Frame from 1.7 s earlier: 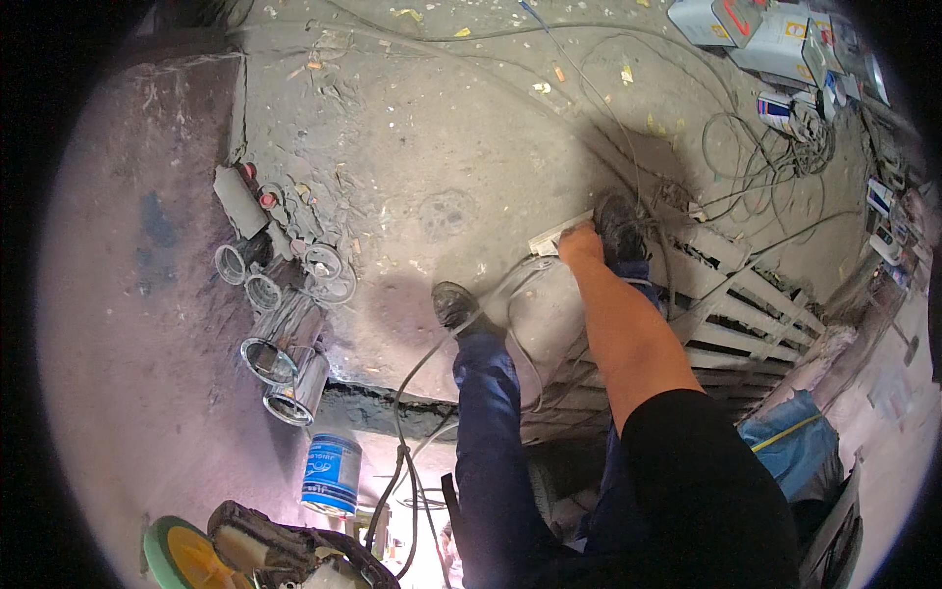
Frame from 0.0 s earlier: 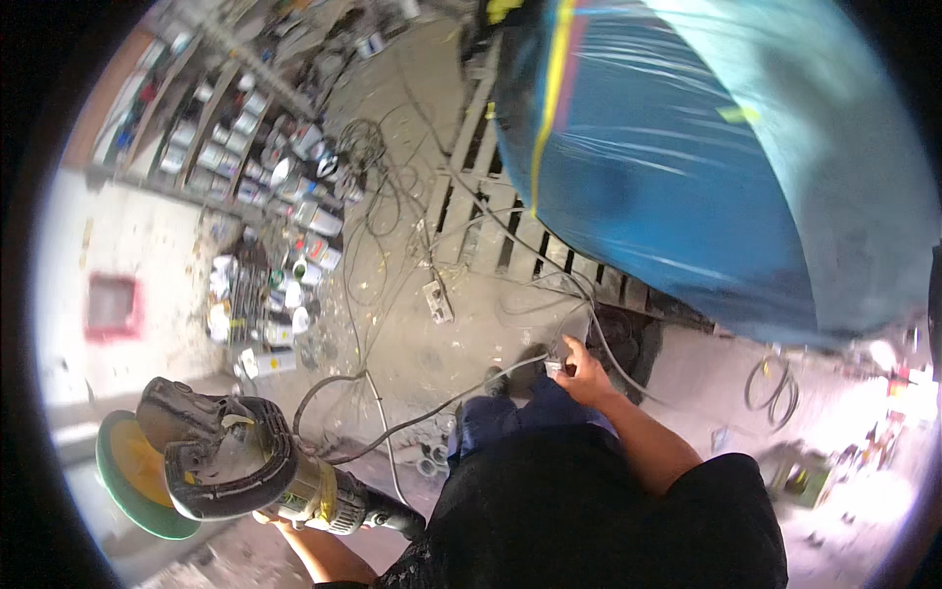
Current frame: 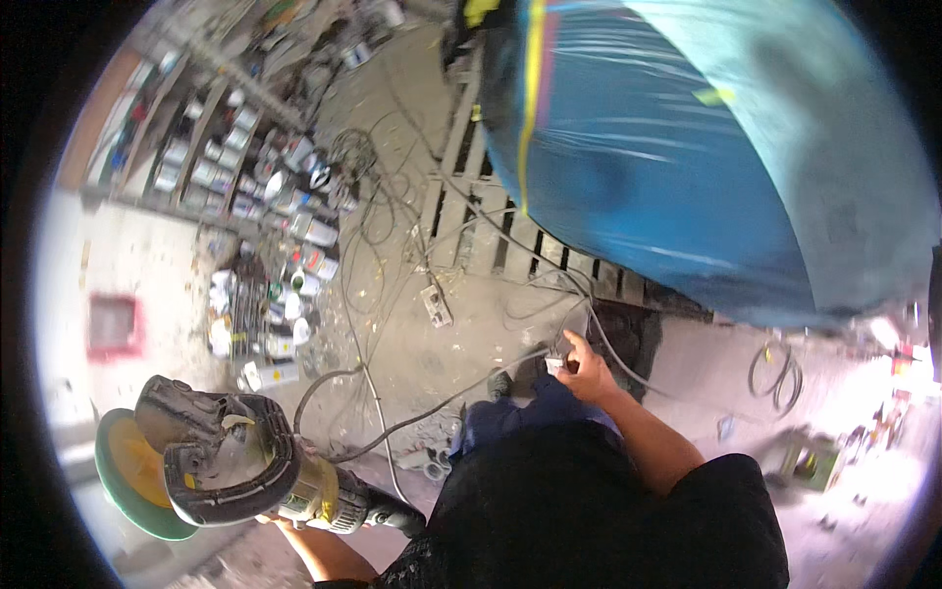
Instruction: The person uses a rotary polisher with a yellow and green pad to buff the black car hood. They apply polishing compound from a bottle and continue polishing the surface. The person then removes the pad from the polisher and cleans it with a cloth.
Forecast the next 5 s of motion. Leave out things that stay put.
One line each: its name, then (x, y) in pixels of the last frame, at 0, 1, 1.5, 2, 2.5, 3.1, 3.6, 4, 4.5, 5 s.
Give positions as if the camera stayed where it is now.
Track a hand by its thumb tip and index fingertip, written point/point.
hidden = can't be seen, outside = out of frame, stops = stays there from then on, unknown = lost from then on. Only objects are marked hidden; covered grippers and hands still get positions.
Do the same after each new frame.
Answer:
rotary polisher with green pad: (235, 462) (311, 338) outside hidden (895, 459) (880, 481) (882, 490) (884, 505) (890, 483) (885, 474)
grey polisher power cord: (449, 401) (683, 474) (758, 519) (740, 576) (797, 567) (858, 505) (851, 523) (824, 545) (858, 532) (846, 572)
left hand: (283, 465)/(282, 442) (409, 402)/(448, 322) (568, 574)/(708, 464) unknown
right hand: (555, 370)/(570, 330) (820, 544)/(820, 544) unknown

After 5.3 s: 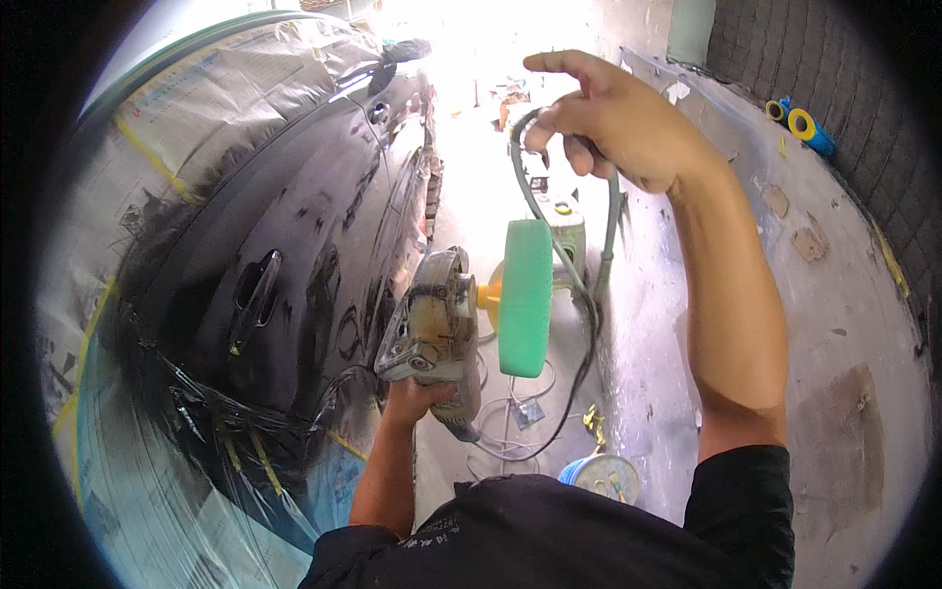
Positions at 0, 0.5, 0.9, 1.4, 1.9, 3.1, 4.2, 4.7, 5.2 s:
rotary polisher with green pad: (456, 321) (337, 283) (291, 206) (178, 188) (191, 252) (417, 288) (411, 250) (360, 247) (333, 267)
grey polisher power cord: (601, 280) (612, 369) (490, 388) (449, 385) (486, 337) (600, 307) (478, 290) (461, 412) (545, 345)
left hand: (449, 391)/(435, 342) (316, 339)/(319, 293) (238, 221)/(263, 163) (86, 182)/(116, 129) (189, 310)/(176, 261) (402, 373)/(391, 317) (430, 326)/(401, 290) (327, 271)/(362, 239) (305, 279)/(327, 247)
right hand: (549, 125)/(539, 82) (662, 287)/(668, 260) (495, 411)/(483, 385) (518, 442)/(516, 417) (591, 362)/(588, 333) (496, 166)/(466, 124) (481, 356)/(518, 283) (521, 445)/(535, 411) (613, 317)/(624, 286)

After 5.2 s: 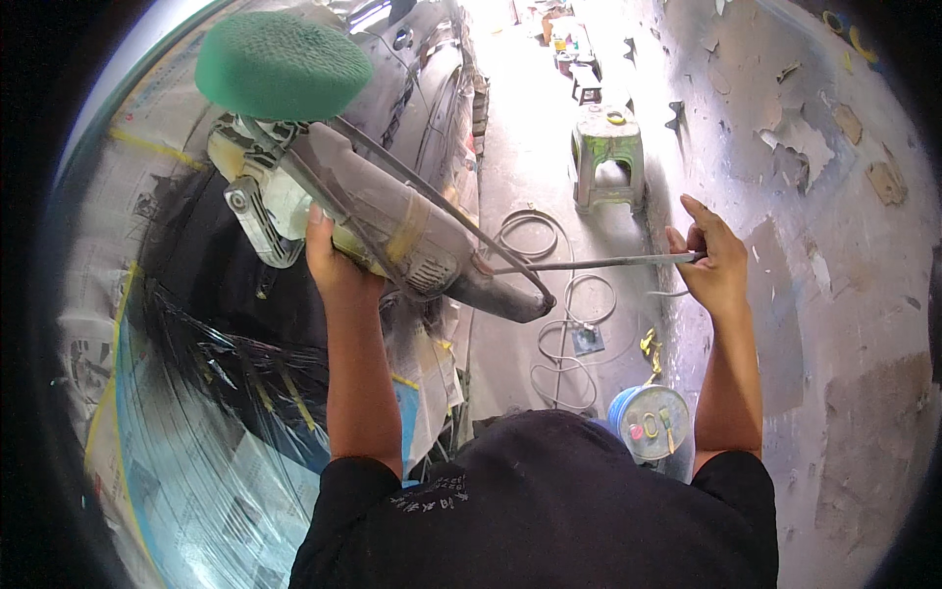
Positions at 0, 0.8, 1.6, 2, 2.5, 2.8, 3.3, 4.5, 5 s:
rotary polisher with green pad: (339, 191) (375, 188) (497, 218) (492, 212) (483, 234) (421, 196) (316, 188) (415, 183) (300, 198)
grey polisher power cord: (589, 264) (503, 248) (508, 144) (519, 144) (527, 104) (568, 222) (421, 246) (581, 207) (413, 239)
left hand: (307, 210)/(332, 172) (350, 207)/(363, 188) (459, 275)/(477, 233) (447, 273)/(471, 224) (437, 299)/(460, 237) (409, 259)/(402, 198) (252, 219)/(306, 139) (415, 258)/(393, 212) (261, 251)/(308, 165)
right hand: (669, 235)/(681, 199) (595, 222)/(545, 215) (488, 21)/(393, 6) (542, 34)/(491, 5) (551, 88)/(502, 50) (576, 275)/(577, 236) (615, 302)/(633, 272) (585, 275)/(606, 226) (607, 285)/(623, 255)

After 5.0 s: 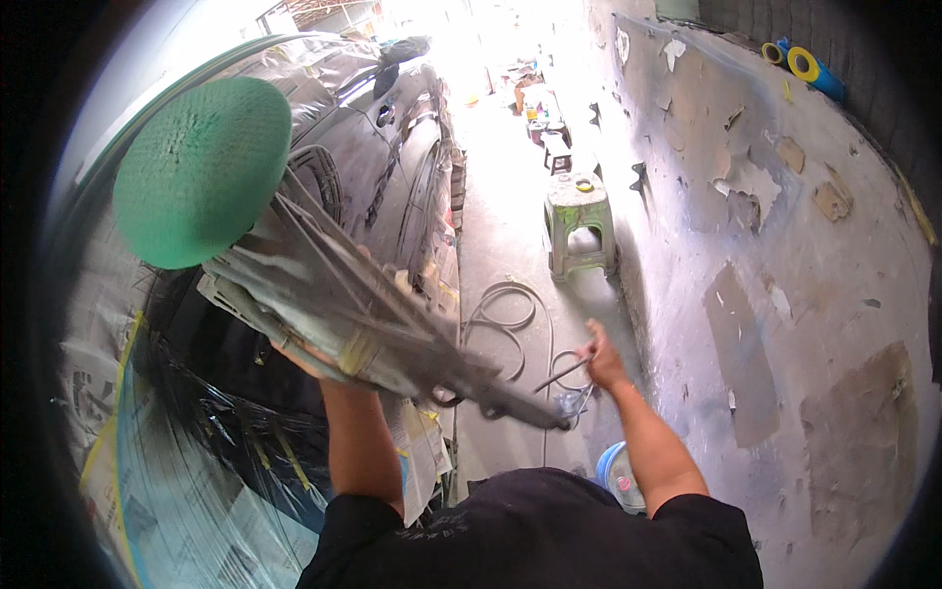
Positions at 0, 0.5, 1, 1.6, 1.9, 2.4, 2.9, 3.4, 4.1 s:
rotary polisher with green pad: (302, 280) (413, 297) (463, 314) (351, 262) (353, 285) (442, 309) (495, 354) (417, 299) (353, 309)
grey polisher power cord: (397, 317) (510, 279) (486, 305) (458, 289) (470, 357) (490, 295) (537, 297) (466, 341) (434, 333)
left hand: (269, 324)/(308, 251) (420, 347)/(389, 305) (444, 381)/(441, 330) (324, 294)/(340, 250) (318, 306)/(340, 264) (441, 353)/(417, 318) (474, 416)/(475, 369) (375, 360)/(393, 306) (316, 363)/(339, 306)
right hand: (579, 349)/(592, 320) (565, 144)/(529, 90) (535, 279)/(540, 232) (541, 410)/(544, 384) (614, 317)/(626, 291) (526, 190)/(457, 157) (577, 215)/(578, 186) (596, 348)/(606, 320) (579, 391)/(573, 353)

